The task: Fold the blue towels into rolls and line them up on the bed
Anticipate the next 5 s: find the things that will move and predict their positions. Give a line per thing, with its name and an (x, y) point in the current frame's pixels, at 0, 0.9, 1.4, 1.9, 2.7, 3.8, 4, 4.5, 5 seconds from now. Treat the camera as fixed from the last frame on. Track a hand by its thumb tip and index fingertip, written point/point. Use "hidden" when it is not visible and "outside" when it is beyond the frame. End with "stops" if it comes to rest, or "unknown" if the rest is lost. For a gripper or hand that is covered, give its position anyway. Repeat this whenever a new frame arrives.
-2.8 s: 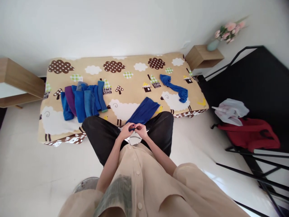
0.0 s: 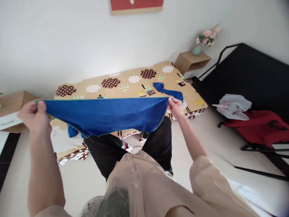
blue towel with green trim: (111, 116) (136, 101) (137, 100) (138, 96) (137, 106) (139, 109) stops
left hand: (47, 101)/(45, 103) (92, 97)/(89, 97) (101, 89)/(99, 90) (107, 104)/(107, 104) (114, 124)/(114, 125) (121, 133)/(118, 130) (122, 133)/(118, 130) (122, 132)/(119, 130) (139, 119)/(140, 119)
right hand: (168, 99)/(167, 105) (183, 82)/(184, 82) (169, 73)/(170, 75) unknown

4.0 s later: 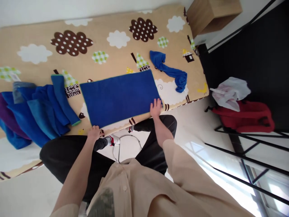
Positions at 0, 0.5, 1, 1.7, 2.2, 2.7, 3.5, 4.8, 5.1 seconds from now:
left hand: (104, 133)/(99, 129) (104, 134)/(99, 130) (126, 118)/(128, 115) (110, 108)/(106, 102) (98, 108)/(92, 103) (132, 101)/(133, 95) (112, 103)/(110, 96) (117, 113)/(116, 104) (117, 113)/(116, 104)
right hand: (153, 103)/(155, 98) (135, 110)/(139, 104) (132, 112)/(135, 106) (132, 112)/(135, 106) (132, 112)/(135, 106) (132, 113)/(135, 107) (132, 112)/(135, 106) (146, 78)/(150, 74) (144, 82)/(147, 77)

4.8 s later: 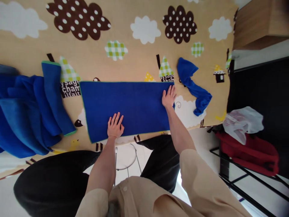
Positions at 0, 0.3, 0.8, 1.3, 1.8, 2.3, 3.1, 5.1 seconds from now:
left hand: (121, 125)/(123, 116) (121, 126)/(123, 116) (122, 126)/(123, 116) (122, 126)/(123, 115) (122, 126)/(124, 116) (121, 127)/(123, 116) (121, 126)/(123, 117) (121, 172)/(121, 166)
right hand: (166, 91)/(170, 85) (162, 96)/(167, 89) (164, 103)/(168, 95) (165, 105)/(168, 97) (165, 106)/(168, 98) (165, 107)/(168, 99) (163, 99)/(167, 92) (136, 145)/(137, 145)

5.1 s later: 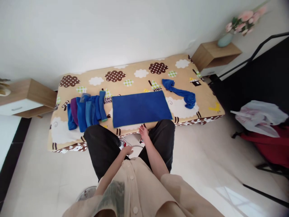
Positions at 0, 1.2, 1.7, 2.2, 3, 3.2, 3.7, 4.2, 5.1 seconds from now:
blue towel with green trim: (141, 108) (141, 108) (141, 108) (142, 107) (137, 102) (134, 92) (128, 94) (127, 99) (131, 114)
left hand: (133, 150)/(133, 149) (136, 118)/(138, 119) (140, 95)/(140, 93) unknown
right hand: (142, 126)/(142, 126) (142, 119)/(142, 121) (142, 119)/(141, 121) (143, 120)/(141, 120) (152, 112)/(153, 118) (160, 100)/(161, 105) (169, 78)/(172, 78) (167, 85)/(173, 83) (159, 101)/(164, 100)

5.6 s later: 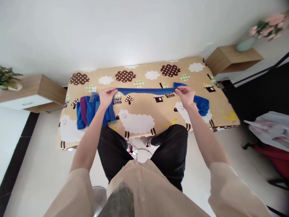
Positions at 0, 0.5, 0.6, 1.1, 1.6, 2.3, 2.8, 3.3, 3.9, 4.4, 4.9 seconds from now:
blue towel with green trim: (145, 91) (142, 108) (142, 108) (143, 112) (144, 114) (143, 114) (143, 115) (143, 115) (142, 109) (143, 110) (143, 111)
left hand: (118, 91)/(116, 88) (129, 123)/(127, 121) (129, 122)/(127, 121) (125, 125)/(124, 125) (126, 129)/(124, 127) (129, 110)/(127, 111) (126, 103)/(126, 103) unknown
right hand: (174, 90)/(177, 89) (159, 120)/(162, 119) (158, 120)/(161, 118) unknown

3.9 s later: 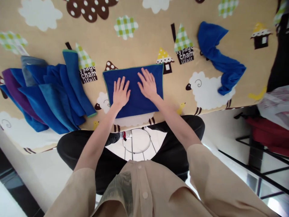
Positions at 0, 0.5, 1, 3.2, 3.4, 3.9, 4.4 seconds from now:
blue towel with green trim: (134, 92) (135, 93) (135, 96) (135, 102) (135, 102) (135, 100) (135, 99)
left hand: (129, 88)/(127, 80) (112, 114)/(110, 113) (111, 118)/(111, 119) (110, 123)/(109, 121) (111, 122)/(112, 118) (111, 121)/(112, 117) (111, 118)/(112, 115)
right hand: (141, 80)/(141, 72) (168, 106)/(167, 99) (160, 111)/(163, 107) (162, 116)/(160, 115) (161, 118)/(160, 112) (161, 116)/(158, 111) (160, 111)/(159, 109)

